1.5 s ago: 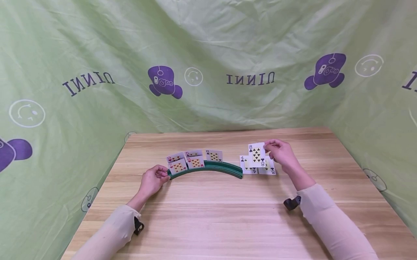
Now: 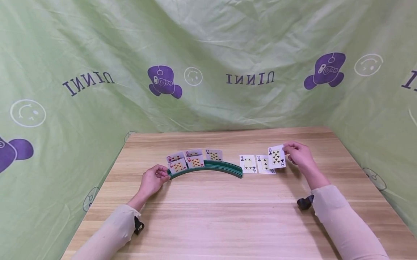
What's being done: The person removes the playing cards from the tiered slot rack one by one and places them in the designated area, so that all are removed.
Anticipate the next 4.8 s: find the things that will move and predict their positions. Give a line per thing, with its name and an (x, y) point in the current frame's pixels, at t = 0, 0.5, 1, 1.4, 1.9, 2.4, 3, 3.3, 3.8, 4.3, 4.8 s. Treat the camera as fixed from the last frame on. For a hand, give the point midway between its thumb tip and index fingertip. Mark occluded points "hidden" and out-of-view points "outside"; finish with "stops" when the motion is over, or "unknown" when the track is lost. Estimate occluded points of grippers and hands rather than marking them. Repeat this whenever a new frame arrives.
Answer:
ten of clubs playing card: (276, 157) (281, 160) (281, 162) stops
right hand: (285, 147) (289, 149) (289, 152) (288, 154) (285, 152) (276, 151) (267, 151) (261, 150) (251, 150) (242, 150) (234, 152)

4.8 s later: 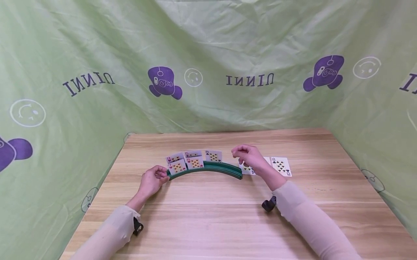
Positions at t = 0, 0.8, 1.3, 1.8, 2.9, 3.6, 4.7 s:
ten of spades playing card: (214, 156) (214, 156) (214, 156) (214, 156) (222, 155) (230, 155) (246, 152)
right hand: (233, 153) (224, 154) (221, 154) (221, 154) (229, 148) (236, 146) (254, 145)

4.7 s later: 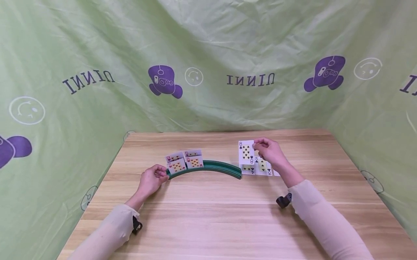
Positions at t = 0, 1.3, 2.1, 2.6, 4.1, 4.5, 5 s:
ten of spades playing card: (246, 152) (263, 152) (274, 153) (280, 155) (297, 163) stops
right hand: (254, 145) (272, 143) (283, 145) (289, 146) (306, 152) stops

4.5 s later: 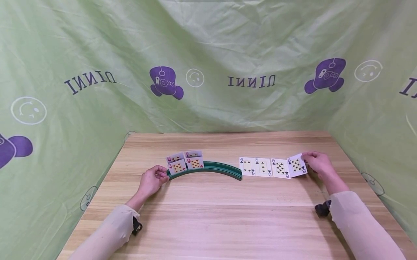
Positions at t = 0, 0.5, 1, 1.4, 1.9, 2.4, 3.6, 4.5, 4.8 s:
right hand: (305, 156) (305, 154) (299, 154) (293, 152) (286, 152) (276, 152) (252, 154) (235, 156) (230, 157)

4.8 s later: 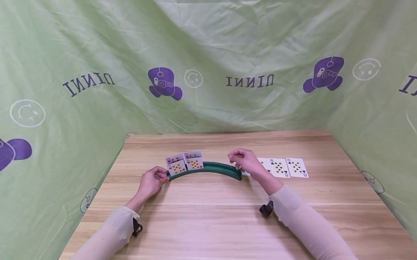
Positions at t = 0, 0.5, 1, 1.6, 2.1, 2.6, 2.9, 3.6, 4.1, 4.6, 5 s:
ten of hearts playing card: (195, 164) (195, 164) (195, 164) (195, 164) (195, 164) (195, 164) (195, 164) (198, 165) (204, 168) (211, 169) (218, 169)
right hand: (230, 157) (221, 159) (214, 160) (208, 160) (204, 159) (201, 161) (201, 161) (205, 160) (210, 161) (217, 162) (225, 161)

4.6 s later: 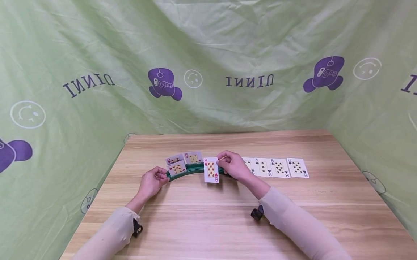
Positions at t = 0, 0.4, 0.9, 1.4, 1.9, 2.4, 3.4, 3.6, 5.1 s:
ten of hearts playing card: (211, 170) (218, 170) (226, 171) (234, 173) (243, 175) (250, 177) (250, 189) stops
right hand: (217, 162) (225, 162) (233, 162) (242, 164) (251, 165) (259, 168) (259, 174) (257, 172) (225, 159)

